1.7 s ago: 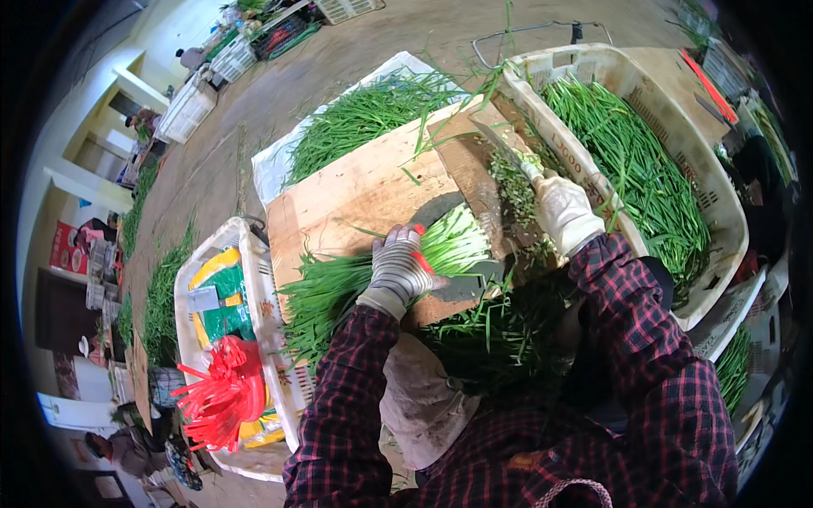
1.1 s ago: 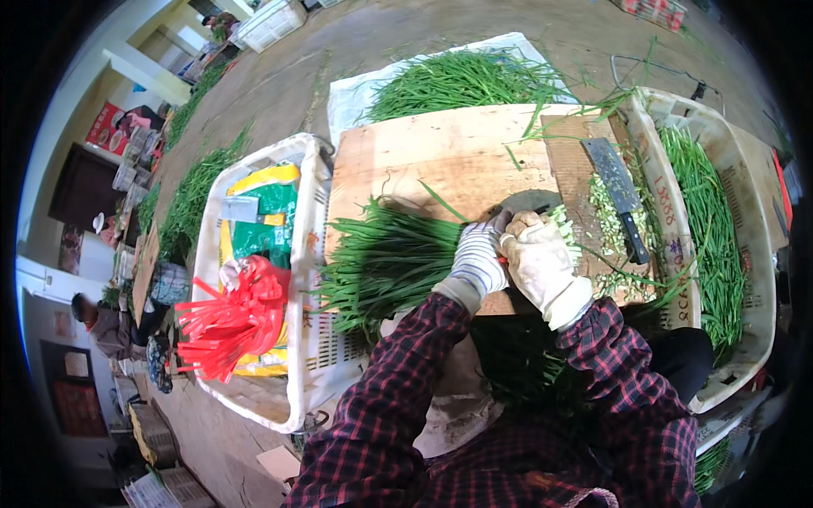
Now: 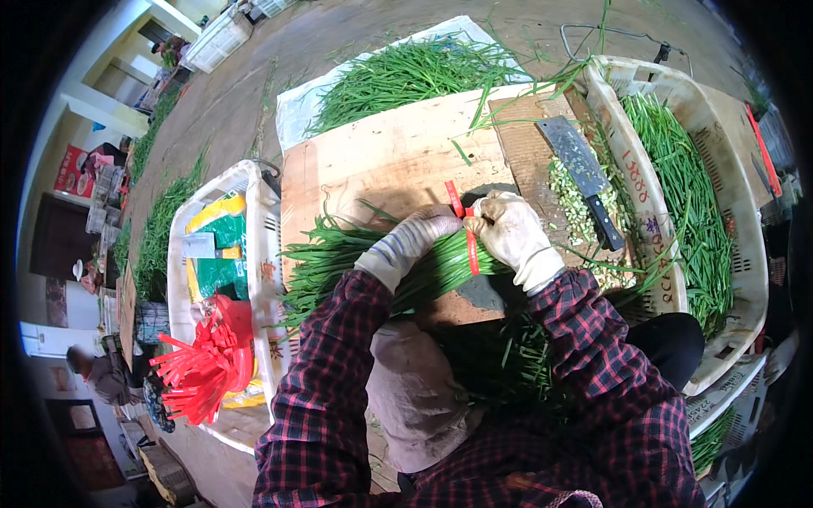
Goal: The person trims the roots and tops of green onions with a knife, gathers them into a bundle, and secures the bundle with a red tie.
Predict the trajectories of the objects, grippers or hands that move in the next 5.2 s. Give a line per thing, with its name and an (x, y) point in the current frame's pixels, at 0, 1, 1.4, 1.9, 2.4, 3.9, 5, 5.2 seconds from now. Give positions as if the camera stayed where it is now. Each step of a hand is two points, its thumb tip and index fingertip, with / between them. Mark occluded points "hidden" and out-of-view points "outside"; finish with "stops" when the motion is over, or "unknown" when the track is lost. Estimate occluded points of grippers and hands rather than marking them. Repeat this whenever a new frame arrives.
cleaver with black handle: (578, 168) (578, 168) (578, 168) (578, 168) (578, 168) (589, 169) (596, 182) (588, 193)
trimmed bundle of green onions: (400, 264) (386, 270) (387, 259) (407, 249) (402, 248) (445, 186) (443, 204) (438, 203)
red tie: (469, 235) (467, 240) (466, 235) (468, 252) (461, 257) (497, 212) hidden hidden
left hand: (464, 227)/(468, 219) (459, 236)/(455, 229) (459, 222)/(455, 216) (465, 232)/(462, 226) (463, 238)/(460, 231) (493, 234)/(515, 166) (546, 220)/(525, 164) (548, 218)/(524, 172)
right hand: (468, 222)/(481, 218) (462, 226)/(473, 220) (454, 198)/(463, 195) (458, 201)/(456, 203) (457, 205)/(458, 197) (609, 228)/(609, 235) (623, 249)/(626, 247) (615, 258)/(617, 251)

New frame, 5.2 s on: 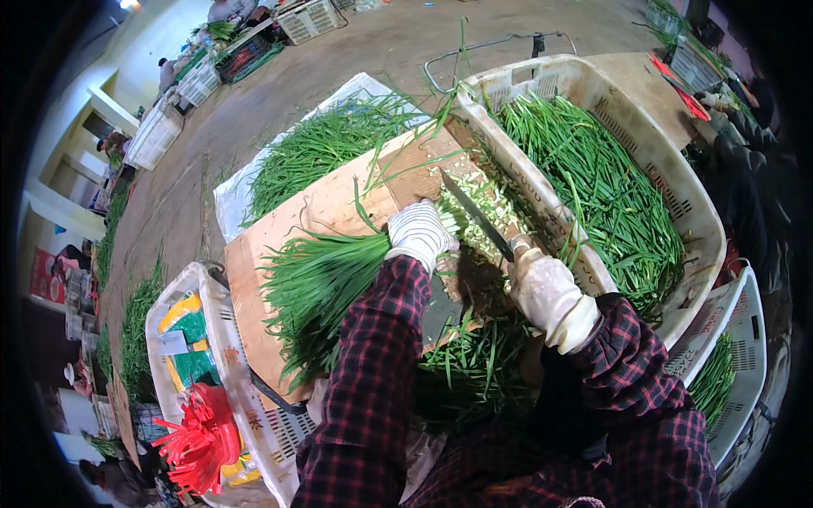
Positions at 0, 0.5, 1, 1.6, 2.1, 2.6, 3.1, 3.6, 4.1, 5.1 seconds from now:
cleaver with black handle: (474, 213) (475, 214) (450, 195) (468, 214) stops
trimmed bundle of green onions: (352, 264) (353, 262) (352, 262) (360, 275) (392, 329) (403, 340) (402, 331) (411, 332) (418, 316) (759, 282)
red tie: hidden hidden hidden (427, 311) (411, 355) (390, 379) (446, 376) (459, 389) (466, 376) (758, 357)
left hand: (453, 247)/(423, 212) (455, 243)/(430, 214) (453, 251)/(426, 198) (395, 332)/(419, 287) (386, 369)/(433, 358) (381, 394)/(410, 376) (433, 404)/(457, 380) (437, 364)/(438, 338) (448, 345)/(449, 335) (384, 361)/(422, 351)
right hand: (517, 263)/(519, 255) (511, 261)/(518, 260) (478, 238)/(480, 236) (496, 303)/(434, 323) (468, 391)/(472, 373) (389, 394)/(427, 340) (438, 380)/(442, 369) (473, 378)/(466, 377) (474, 366)/(456, 374) (759, 404)/(755, 372)

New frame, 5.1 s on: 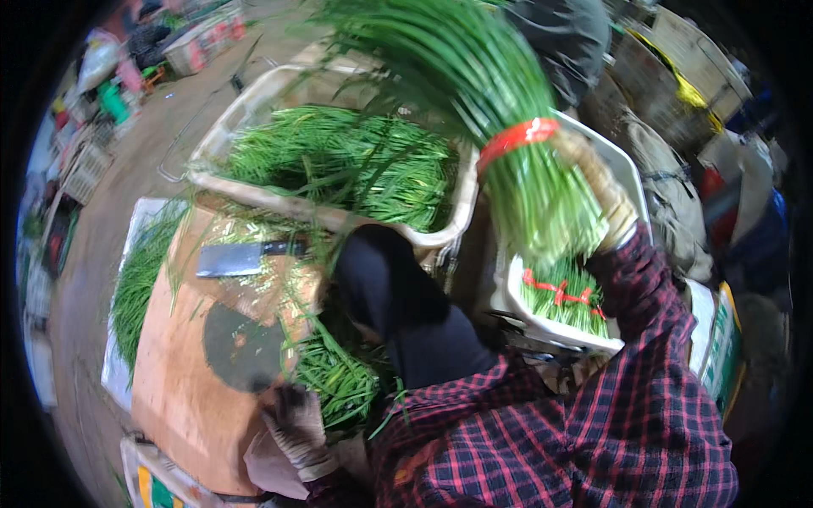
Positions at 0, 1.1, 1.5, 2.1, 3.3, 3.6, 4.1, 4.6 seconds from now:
trimmed bundle of green onions: (489, 95) (599, 271) (600, 270) (597, 265) (565, 176) hidden hidden hidden
red tie: (516, 138) (589, 309) (588, 306) (578, 306) hidden hidden hidden hidden
left hand: (265, 411)/(281, 382) (279, 420)/(285, 394) (260, 405)/(282, 387) (293, 416)/(289, 396) (292, 414)/(300, 395) (268, 409)/(267, 399) (280, 266)/(288, 252) (351, 160)/(354, 163)
right hand: (565, 162)/(533, 151) (585, 322)/(589, 312) (596, 303)/(597, 301) (575, 312)/(575, 311) (413, 212)/(400, 203) (420, 168)/(424, 132) (410, 169)/(411, 143) (411, 165)/(416, 158)

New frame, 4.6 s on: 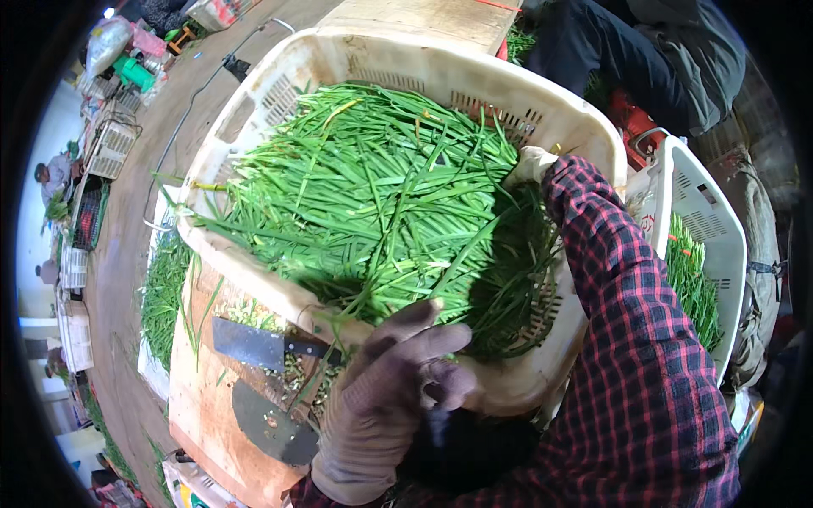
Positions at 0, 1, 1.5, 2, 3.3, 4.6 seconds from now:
loose bunch of green onions: (419, 140) (432, 149) (432, 158) (429, 162) (424, 192) (429, 185)
left hand: (420, 353)/(428, 310) (501, 251)/(490, 215) (498, 184)/(485, 207) (497, 191)/(466, 215) (485, 245)/(498, 240) (460, 238)/(492, 239)
right hand: (510, 183)/(518, 170) (509, 166)/(515, 157) (505, 248)/(505, 195) (499, 154)/(515, 156) (438, 205)/(453, 187) (511, 163)/(491, 183)

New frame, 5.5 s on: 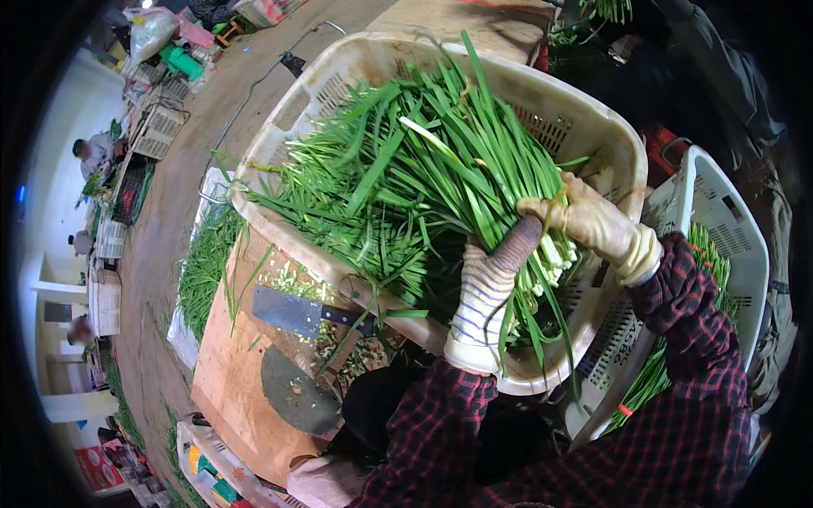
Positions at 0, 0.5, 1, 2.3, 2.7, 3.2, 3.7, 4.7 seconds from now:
loose bunch of green onions: (470, 171) (456, 163) (458, 304) (289, 402) (281, 418) (296, 407) (309, 373) (331, 394)
left hand: (528, 223)/(518, 200) (517, 228)/(535, 209) (514, 374)/(541, 303) (333, 438)/(346, 408) (311, 458)/(320, 428) (345, 442)/(355, 419) (374, 430)/(375, 410) (419, 386)/(440, 366)
right hand: (520, 210)/(512, 186) (518, 224)/(525, 186) (527, 361)/(549, 271) (340, 442)/(350, 406) (423, 412)/(398, 399) (367, 396)/(362, 343) (408, 367)/(392, 372) (231, 387)/(224, 374)

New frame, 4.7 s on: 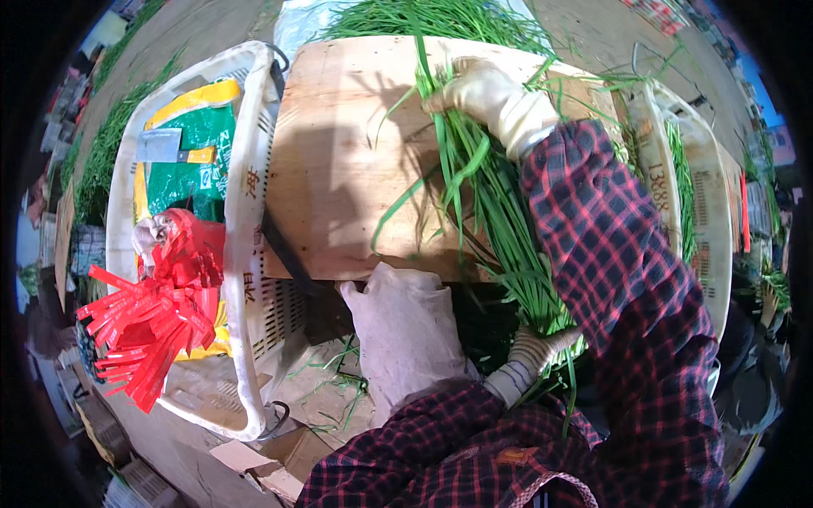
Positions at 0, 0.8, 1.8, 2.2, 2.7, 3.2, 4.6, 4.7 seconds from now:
loose bunch of green onions: (514, 241) (528, 240) (476, 240) (495, 245) (480, 245) (478, 241) (465, 235) (448, 228)
left hand: (550, 309)/(557, 309) (525, 340)/(551, 317) (472, 325)/(502, 292) (478, 330)/(521, 307) (465, 323)/(502, 288) (470, 324)/(498, 316) (461, 341)/(504, 297) (441, 335)/(481, 295)
right hand: (435, 104)/(436, 85) (668, 178)/(672, 144) (588, 243)/(583, 243) (664, 201)/(665, 208) (564, 316)/(570, 317) (681, 264)/(686, 236) (520, 250)/(512, 269) (488, 199)/(481, 215)

